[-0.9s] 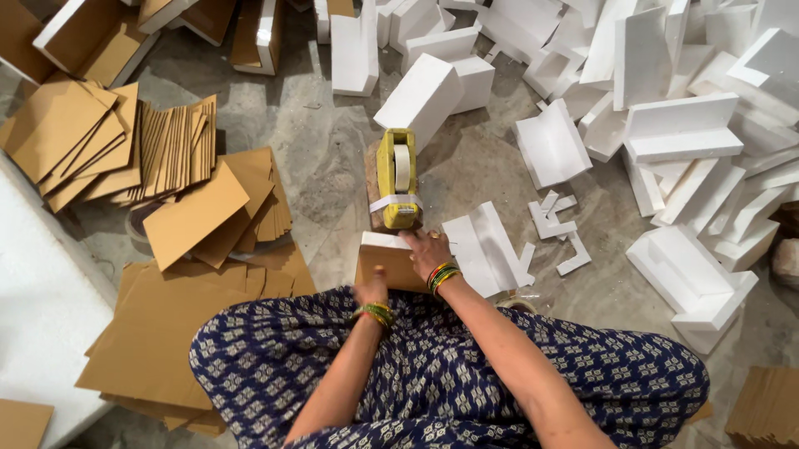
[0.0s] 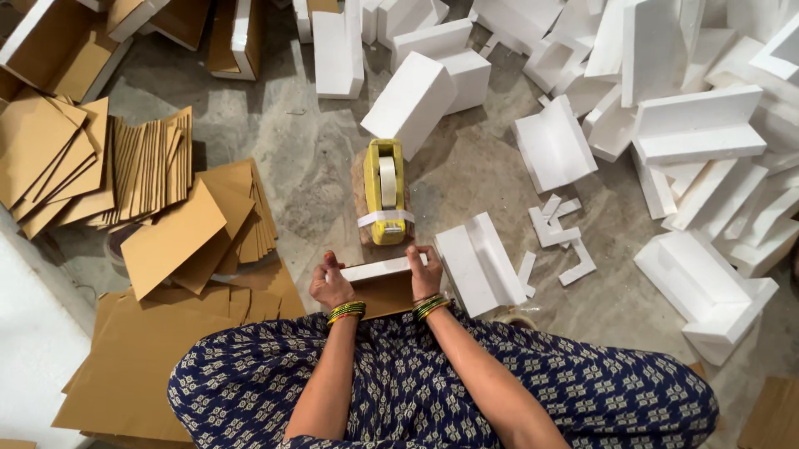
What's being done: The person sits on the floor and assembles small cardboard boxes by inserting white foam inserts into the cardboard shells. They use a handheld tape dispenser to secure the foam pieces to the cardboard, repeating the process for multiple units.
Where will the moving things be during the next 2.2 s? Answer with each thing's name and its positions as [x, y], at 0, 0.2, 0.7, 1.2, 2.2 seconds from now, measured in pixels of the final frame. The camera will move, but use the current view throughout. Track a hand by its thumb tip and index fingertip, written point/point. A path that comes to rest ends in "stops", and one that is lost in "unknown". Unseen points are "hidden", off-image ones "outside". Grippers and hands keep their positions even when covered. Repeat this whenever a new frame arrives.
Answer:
left hand: [328, 250]/[337, 264] [329, 245]/[323, 260] [388, 265]/[383, 249] [388, 268]/[383, 251] [386, 278]/[383, 252]
right hand: [409, 249]/[409, 253] [406, 249]/[407, 252] [428, 230]/[420, 224] [400, 279]/[396, 273] [404, 285]/[409, 280]

